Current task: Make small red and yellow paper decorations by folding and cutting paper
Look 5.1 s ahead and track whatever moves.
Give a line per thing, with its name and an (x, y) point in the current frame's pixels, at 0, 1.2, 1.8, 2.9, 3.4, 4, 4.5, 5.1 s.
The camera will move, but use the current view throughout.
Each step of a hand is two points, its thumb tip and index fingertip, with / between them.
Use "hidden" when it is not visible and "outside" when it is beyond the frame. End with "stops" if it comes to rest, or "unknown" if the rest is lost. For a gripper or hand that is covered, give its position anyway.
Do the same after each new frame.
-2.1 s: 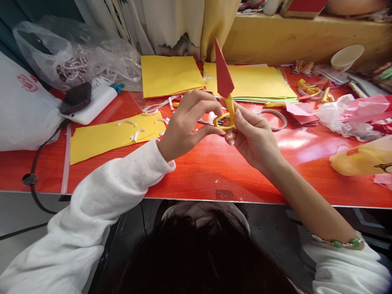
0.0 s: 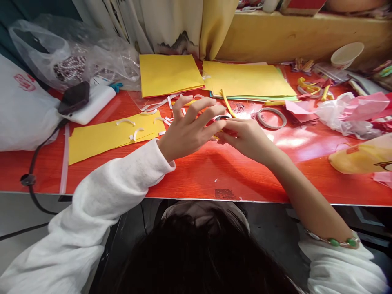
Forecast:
red and yellow paper dagger with ring handle: hidden (201, 111) (202, 114) (209, 106) (258, 79) (244, 82) (220, 98) (221, 125)
left hand: (222, 138)/(223, 126) (215, 104)/(207, 112) (211, 115)/(210, 113) (203, 103)/(203, 106) unknown
right hand: (217, 133)/(219, 140) (211, 128)/(207, 123) (214, 127)/(207, 124) (221, 116)/(217, 121) (242, 98)/(227, 97) (228, 123)/(214, 102) (216, 133)/(200, 124) (230, 131)/(213, 100)

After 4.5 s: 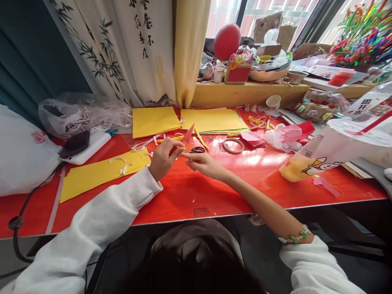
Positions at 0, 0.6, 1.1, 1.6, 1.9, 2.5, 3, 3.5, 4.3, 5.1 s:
red and yellow paper dagger with ring handle: (187, 139) (186, 156) (183, 138) (186, 155) (187, 134) (186, 155) (177, 148) (179, 157) (175, 167) (193, 147)
left hand: (185, 149)/(184, 148) (186, 153)/(189, 156) (162, 131)/(187, 144) (160, 126)/(184, 154) (158, 124)/(186, 149) (161, 126)/(185, 154) (157, 124)/(184, 151) (175, 135)/(180, 153) (187, 153)/(178, 162) (194, 165)/(193, 154)
right hand: (187, 162)/(177, 156) (192, 160)/(180, 141) (192, 167)/(177, 149) (197, 161)/(183, 138) (192, 166)/(178, 148) (197, 161)/(184, 138) (191, 168)/(176, 150) (191, 168)/(177, 147) (188, 157)/(188, 156) (187, 159)/(188, 159)

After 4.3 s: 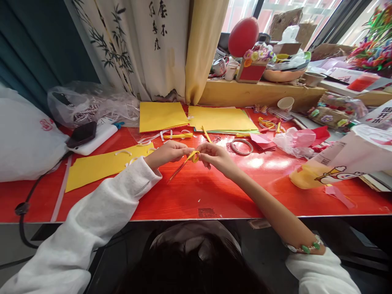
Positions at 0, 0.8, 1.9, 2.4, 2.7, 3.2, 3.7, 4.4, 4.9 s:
red and yellow paper dagger with ring handle: (183, 165) (203, 146) (206, 154) (211, 144) (207, 148) (199, 144) (191, 145) (190, 141) (198, 140)
left hand: (197, 151)/(186, 159) (203, 164)/(202, 152) (199, 155)/(195, 159) (199, 151)/(196, 155) (199, 155)/(196, 151) (198, 158)/(197, 153) (194, 153)/(188, 153) (194, 151)/(193, 151) (200, 150)/(194, 154)
right hand: (197, 155)/(197, 154) (195, 157)/(196, 158) (191, 161)/(195, 164) (197, 151)/(198, 152) (198, 153)/(195, 151) (198, 157)/(199, 166) (195, 157)/(194, 165) (194, 158)/(196, 158) (200, 154)/(201, 158)

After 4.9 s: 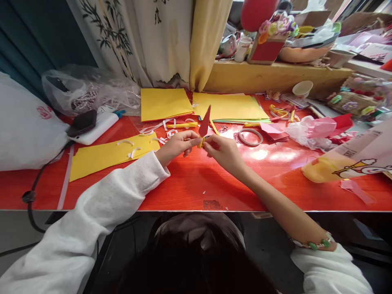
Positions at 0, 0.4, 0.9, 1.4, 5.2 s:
red and yellow paper dagger with ring handle: (204, 128) (204, 135) (206, 140) (208, 139) hidden
left hand: (206, 139)/(199, 144) (205, 146)/(194, 147) (195, 141)/(191, 145) (201, 143)/(196, 135) (199, 149)/(201, 145)
right hand: (205, 144)/(206, 149) (201, 152)/(203, 156) (198, 145)/(196, 136) (208, 136)/(206, 137) (286, 124)/(291, 117)

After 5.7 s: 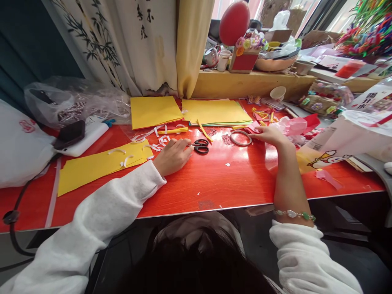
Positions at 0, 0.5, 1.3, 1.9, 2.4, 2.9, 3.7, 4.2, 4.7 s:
stack of small red paper sheets: (256, 129) (257, 130) (257, 113) (191, 143) (192, 145) stops
left hand: (190, 153)/(192, 149) (190, 154)/(192, 148) (192, 153)/(194, 147) (190, 144)/(182, 132) (190, 149)/(191, 136) (191, 152)/(198, 137) (186, 154)/(193, 150) (187, 155)/(195, 153) (191, 150)/(196, 140)
right hand: (249, 135)/(255, 135) (250, 138)/(257, 137) (261, 109)/(257, 108) (195, 144)/(193, 134) (193, 151)/(198, 140) (192, 152)/(195, 137) (192, 150)/(192, 139) stops

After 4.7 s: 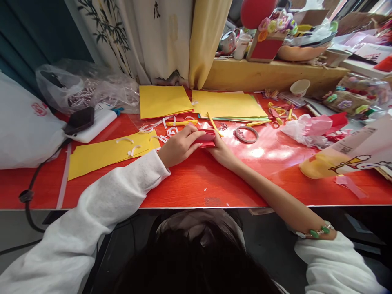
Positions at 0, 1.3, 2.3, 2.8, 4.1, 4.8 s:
stack of small red paper sheets: (203, 138) (200, 137) (198, 142) (200, 141) (202, 140) (204, 130)
left hand: (200, 144)/(206, 134) (201, 141)/(197, 122) (190, 138)/(188, 137) (182, 125)/(179, 129) (201, 146)/(194, 140) (195, 133)/(193, 117)

